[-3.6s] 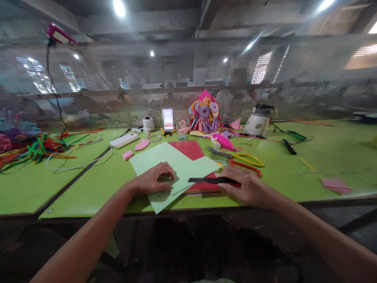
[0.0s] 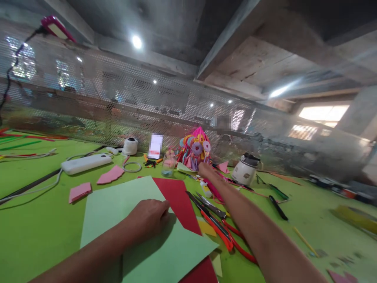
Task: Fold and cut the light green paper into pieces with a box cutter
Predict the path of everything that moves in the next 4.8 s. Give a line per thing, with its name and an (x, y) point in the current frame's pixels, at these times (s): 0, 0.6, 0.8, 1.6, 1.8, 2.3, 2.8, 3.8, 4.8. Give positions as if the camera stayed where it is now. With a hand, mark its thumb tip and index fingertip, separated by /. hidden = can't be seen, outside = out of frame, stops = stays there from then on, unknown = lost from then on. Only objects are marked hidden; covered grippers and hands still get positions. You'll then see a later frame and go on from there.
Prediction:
triangular light green paper piece: (162, 252) (154, 259) (148, 256) (154, 255) (155, 253) (157, 264) (173, 237) (197, 169) (167, 195)
large light green paper sheet: (115, 211) (115, 211) (115, 211) (115, 211) (115, 211) (115, 211) (122, 277) (133, 258) (137, 201)
left hand: (164, 212)/(162, 218) (166, 212)/(159, 217) (165, 210)/(160, 215) (156, 212)/(157, 210) (154, 214)/(157, 211) (147, 228)/(145, 225) (151, 209)/(145, 212) (152, 205)/(165, 203) unknown
right hand: (196, 170)/(198, 166) (179, 210)/(174, 205) (170, 231)/(167, 225) (175, 229)/(172, 233) (176, 232)/(173, 232) (179, 238)/(174, 220) (187, 207)/(184, 196) (218, 178)/(216, 177) (189, 213)/(181, 211)

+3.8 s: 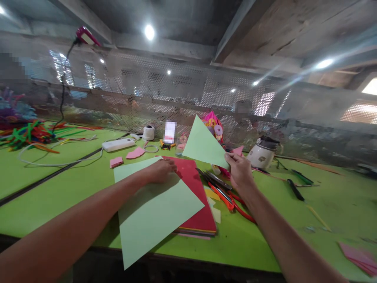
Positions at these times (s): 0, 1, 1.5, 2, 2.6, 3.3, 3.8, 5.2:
triangular light green paper piece: (203, 145) (178, 164) (176, 197) (126, 208) (176, 204) stops
large light green paper sheet: (154, 206) (155, 167) (155, 148) (168, 195) (167, 202) (160, 191) (170, 176) (169, 169)
right hand: (224, 153)/(223, 154) (195, 177)/(189, 176) (195, 207)/(181, 216) (202, 217)/(185, 213) (201, 192)/(184, 183) (200, 198)/(193, 205) (198, 186)/(209, 194) (196, 193)/(186, 183)

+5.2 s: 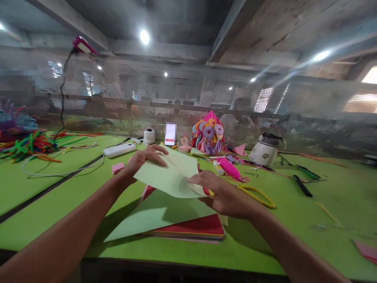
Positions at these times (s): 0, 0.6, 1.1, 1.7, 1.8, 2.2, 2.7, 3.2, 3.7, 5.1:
large light green paper sheet: (172, 174) (182, 196) (182, 184) (180, 181) (179, 181) (184, 180) (180, 182) (178, 184) (178, 187) (177, 187)
left hand: (165, 167)/(167, 167) (155, 181)/(169, 180) (160, 179)/(164, 182) (156, 184)/(155, 187) (157, 184)/(155, 187) (160, 201)/(166, 199) (182, 223)/(174, 195) (184, 225)/(176, 204) (173, 216)/(172, 205) (171, 221)/(170, 205)
right hand: (201, 196)/(190, 186) (204, 197)/(218, 202) (195, 176)/(205, 182) (190, 173)/(194, 179) (189, 173)/(194, 178) (190, 173)/(193, 177) (189, 172)/(194, 177) stops

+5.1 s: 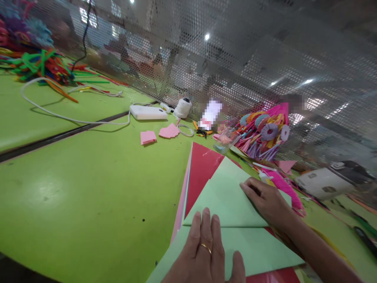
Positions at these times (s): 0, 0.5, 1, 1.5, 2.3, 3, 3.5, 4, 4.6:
triangular light green paper piece: (243, 248) (243, 248) (243, 248) (243, 248) (243, 248) (243, 248) (243, 248) (243, 248) (221, 263)
large light green paper sheet: (227, 198) (227, 197) (228, 199) (229, 198) (229, 197) (236, 198) (253, 195) (257, 194) (266, 202)
left hand: (225, 258)/(232, 237) (222, 262)/(243, 245) (227, 255)/(236, 239) (223, 252)/(239, 244) (220, 257)/(239, 249) (249, 268)/(227, 225) (228, 211)/(216, 211) (227, 196)/(226, 193) (223, 200)/(223, 191)
right hand: (241, 184)/(246, 193) (242, 183)/(247, 193) (242, 184)/(247, 194) (243, 183)/(248, 193) (239, 183)/(245, 192) (237, 184)/(233, 185) (226, 201)/(229, 193) (232, 197)/(227, 188) (249, 279)/(234, 230)

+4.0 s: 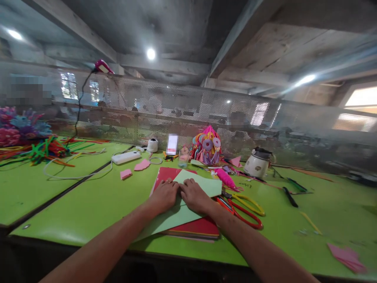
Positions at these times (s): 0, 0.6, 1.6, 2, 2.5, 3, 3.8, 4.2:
triangular light green paper piece: (171, 219) (167, 221) (164, 221) (145, 226) (171, 218) (170, 217) (180, 216) (184, 215)
large light green paper sheet: (194, 184) (195, 186) (192, 188) (185, 189) (185, 189) (183, 189) (188, 185) (188, 184)
left hand: (176, 191)/(179, 190) (177, 195)/(178, 191) (175, 190)/(176, 189) (190, 223)/(187, 215) (178, 240)/(172, 216) (175, 241)/(168, 218) (171, 208)/(170, 208) (172, 207)/(172, 214)
right hand: (181, 191)/(180, 188) (182, 224)/(179, 207) (184, 220)/(182, 206) (188, 220)/(183, 208) (186, 219)/(182, 205) (186, 219)/(182, 205) (192, 204)/(191, 206) (194, 201)/(193, 205)

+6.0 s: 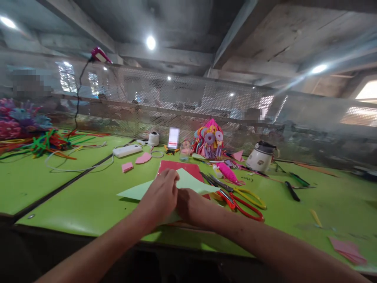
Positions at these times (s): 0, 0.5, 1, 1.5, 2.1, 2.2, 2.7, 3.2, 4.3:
triangular light green paper piece: (173, 217) (177, 217) (176, 216) (181, 216) (184, 215) (184, 215) (179, 226) (174, 237) (173, 200)
large light green paper sheet: (181, 183) (175, 186) (178, 186) (178, 189) (177, 189) (178, 188) (184, 197) (199, 231) (191, 219)
left hand: (171, 184)/(178, 184) (164, 210)/(176, 201) (174, 242)/(177, 203) (175, 241)/(177, 204) (177, 234)/(177, 204) (178, 235)/(178, 204) (176, 224)/(180, 202) (167, 222)/(183, 208) (169, 229)/(177, 197)

